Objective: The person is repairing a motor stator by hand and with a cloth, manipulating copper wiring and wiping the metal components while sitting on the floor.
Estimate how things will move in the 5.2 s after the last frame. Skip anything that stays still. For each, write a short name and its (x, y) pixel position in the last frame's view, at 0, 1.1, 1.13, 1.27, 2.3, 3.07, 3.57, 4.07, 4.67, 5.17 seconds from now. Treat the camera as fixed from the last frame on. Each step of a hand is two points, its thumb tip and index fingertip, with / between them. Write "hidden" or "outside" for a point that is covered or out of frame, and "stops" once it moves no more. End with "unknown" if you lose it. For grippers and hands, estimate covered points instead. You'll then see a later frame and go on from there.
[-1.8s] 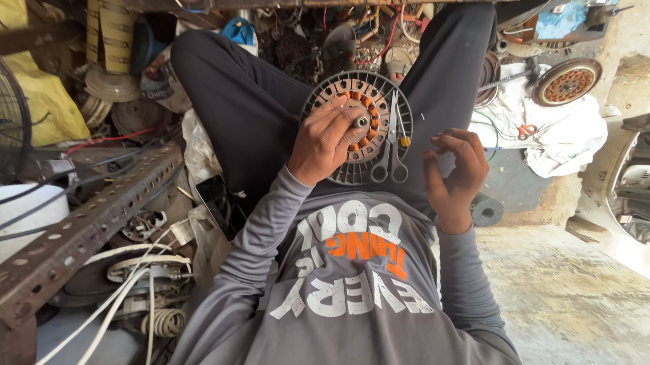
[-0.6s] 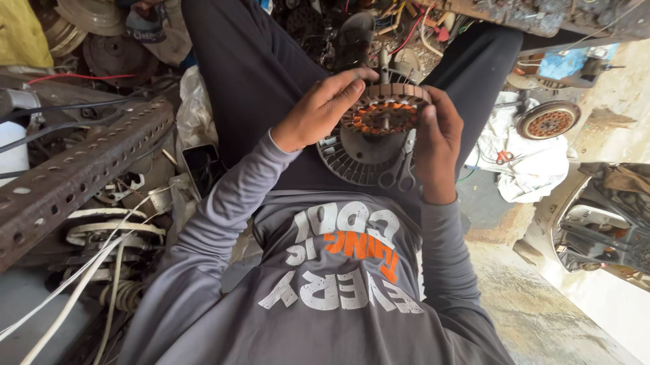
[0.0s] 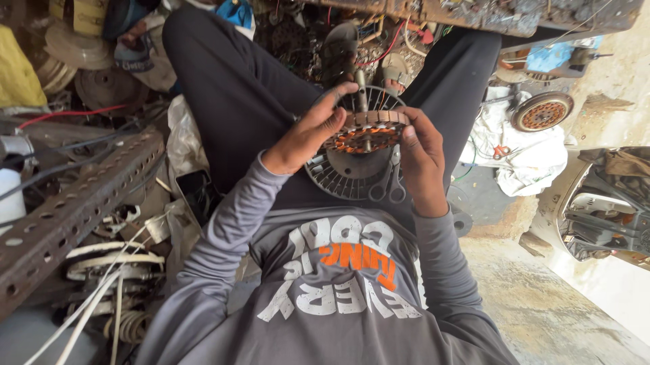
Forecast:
copper-wound motor stator with shaft: (366, 130) (361, 135) (359, 142) (359, 145) (342, 147) stops
thin white cloth: (184, 137) (184, 137) (184, 137) (184, 137) (184, 137) (161, 144) (163, 131) (158, 82) (236, 76) (240, 177)
left hand: (342, 113)/(356, 87) (348, 99)/(344, 69) (345, 100)/(339, 70) (341, 106)/(332, 75) (198, 149)/(179, 138) (136, 166)/(129, 158) (132, 155)/(126, 140) (133, 143)/(105, 124) (177, 154)/(166, 129) (224, 211)/(213, 178)
right hand: (409, 127)/(392, 114) (396, 132)/(380, 119) (396, 133)/(381, 120) (397, 134)/(386, 122) (425, 120)/(401, 109) (432, 119)/(428, 105) (163, 157)/(142, 107) (148, 106)/(130, 79) (249, 102)/(239, 54) (286, 207)/(258, 202)

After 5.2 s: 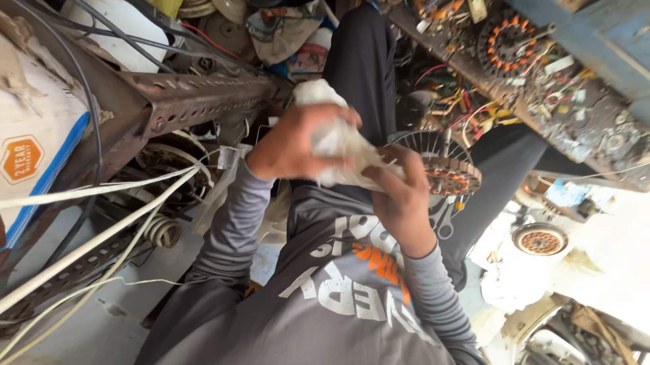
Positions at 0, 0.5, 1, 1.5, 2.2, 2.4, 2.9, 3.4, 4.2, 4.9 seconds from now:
thin white cloth: (340, 144) (353, 211) (378, 160) (372, 129) (364, 154) (360, 121) (298, 98) (182, 127) hidden hidden
left hand: (342, 158)/(350, 129) (375, 197)/(372, 188) (358, 146)/(360, 134) (348, 130)/(356, 122) (378, 161)/(386, 116) (364, 139)/(353, 93) (376, 193)/(370, 122) (434, 285)/(426, 258) (416, 301)/(419, 270) (421, 306)/(428, 282)
right hand: (377, 187)/(369, 169) (409, 209)/(416, 210) (453, 168)/(463, 161) (400, 132)/(433, 95) (373, 133)/(370, 128) (352, 160)/(377, 124) (307, 149)/(320, 115) (193, 153)/(187, 134) (152, 129)/(138, 113) (169, 141)/(146, 124)

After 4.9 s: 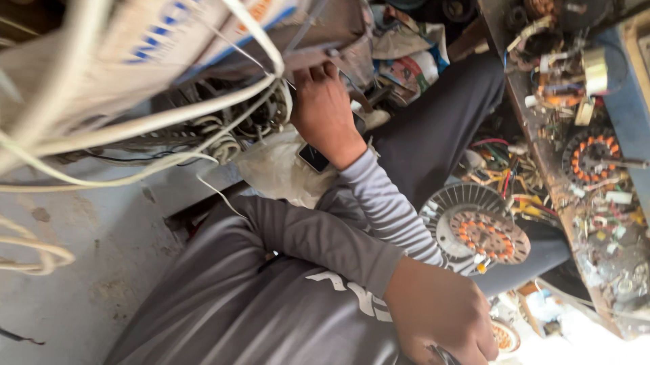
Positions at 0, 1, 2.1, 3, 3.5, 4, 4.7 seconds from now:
black smartphone: (316, 156) (375, 128) (374, 162) stops
translucent plastic bag: (279, 170) (320, 179) (300, 181) (300, 184) (314, 186) (330, 176) (330, 176)
left hand: outside/(459, 354) (315, 157)/(322, 139) (306, 151)/(310, 142) (310, 143)/(313, 132) (333, 150)/(331, 144) (461, 293)/(475, 291) (458, 291)/(470, 281)
right hand: (305, 97)/(300, 74) (352, 166)/(344, 156) (328, 167)/(326, 165) (321, 161)/(316, 156) (355, 142)/(346, 138) (470, 298)/(484, 294) (477, 321)/(485, 321)

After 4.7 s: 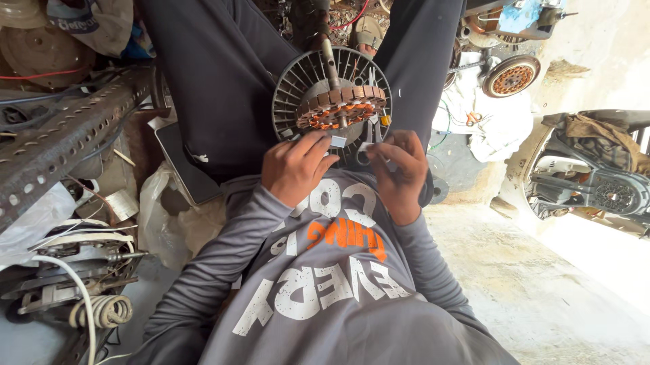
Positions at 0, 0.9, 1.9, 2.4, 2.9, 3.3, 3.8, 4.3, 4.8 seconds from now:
copper-wound motor stator with shaft: (340, 106) (340, 106) (352, 106) (345, 107) (328, 110) (320, 104) (318, 96) (329, 102) (336, 106)
small white insulation paper piece: (366, 147) (346, 206) (354, 144) (359, 107) (337, 116) (332, 105) (332, 101) hidden hidden
left hand: (334, 158)/(328, 140) (344, 208)/(338, 206) (344, 94)/(350, 71) (351, 110)/(341, 66) (341, 126)/(305, 63) (334, 124)/(293, 77) (328, 108)/(304, 76) (337, 113)/(321, 78) (343, 114)/(328, 73)
right hand: (374, 153)/(374, 148) (354, 205)/(355, 206) (360, 109)/(373, 112) (358, 119)/(367, 105) (346, 123)/(364, 111) (338, 127)/(361, 114) (341, 124)/(362, 109) (356, 115)/(371, 110) (360, 114)/(374, 106)

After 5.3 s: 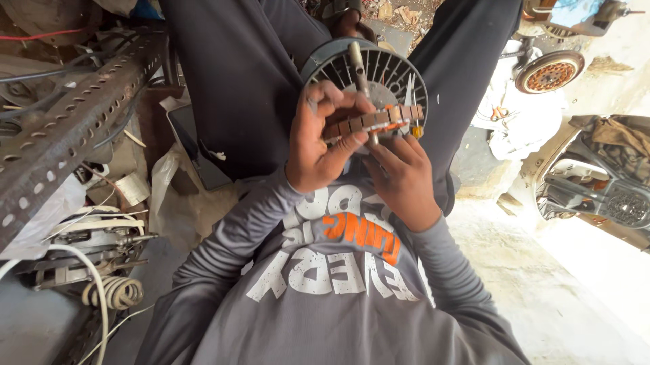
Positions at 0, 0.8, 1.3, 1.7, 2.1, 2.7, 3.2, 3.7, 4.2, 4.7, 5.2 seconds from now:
copper-wound motor stator with shaft: (373, 123) (376, 124) (376, 124) (376, 124) (376, 124) (376, 124) (375, 122) (362, 121) (343, 124) (343, 116) (364, 126)
small white insulation paper piece: hidden (360, 154) (371, 176) (372, 180) (365, 187) hidden hidden (373, 138) (359, 142) (360, 133) hidden
left hand: (362, 134)/(341, 98) (345, 173)/(337, 169) (369, 180)/(362, 171) (368, 185)/(365, 183) (366, 188)/(358, 188) (366, 153)/(368, 138) (368, 133)/(379, 102) (371, 145)/(358, 100) (361, 155)/(316, 98) (363, 148)/(324, 106) (344, 149)/(313, 111)
right hand: (370, 162)/(371, 145) (369, 166)/(366, 155) (377, 173)/(379, 169) (379, 176)/(382, 175) (373, 182)/(375, 184) (378, 159)/(398, 152) (380, 140)/(396, 139) (382, 143)/(392, 132) (378, 160)/(386, 139) (372, 153)/(387, 134) (359, 174)/(358, 155)

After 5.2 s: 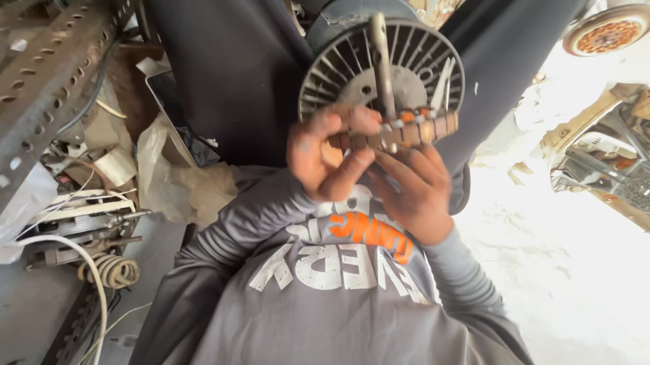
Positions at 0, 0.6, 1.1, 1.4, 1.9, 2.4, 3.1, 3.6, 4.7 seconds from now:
copper-wound motor stator with shaft: (393, 131) (413, 127) (413, 127) (413, 127) (413, 127) (413, 127) (406, 136) (384, 134) (393, 145)
small white insulation paper piece: hidden (364, 157) (392, 175) (399, 177) (395, 176) (387, 187) (391, 166) (395, 148) hidden
left hand: (365, 153)/(331, 112) (354, 163)/(345, 149) (390, 189)/(386, 181) (389, 181)/(389, 174) (389, 187)/(387, 183) (382, 196)/(375, 197) (402, 164)/(422, 131) (391, 155)/(377, 123) (357, 174)/(322, 130)
right hand: (377, 171)/(379, 154) (370, 168)/(371, 158) (396, 181)/(401, 167) (400, 185)/(407, 165) (400, 178)/(402, 178) (392, 189)/(394, 191) (416, 144)/(435, 150) (402, 145)/(420, 137) (390, 164)/(395, 152)

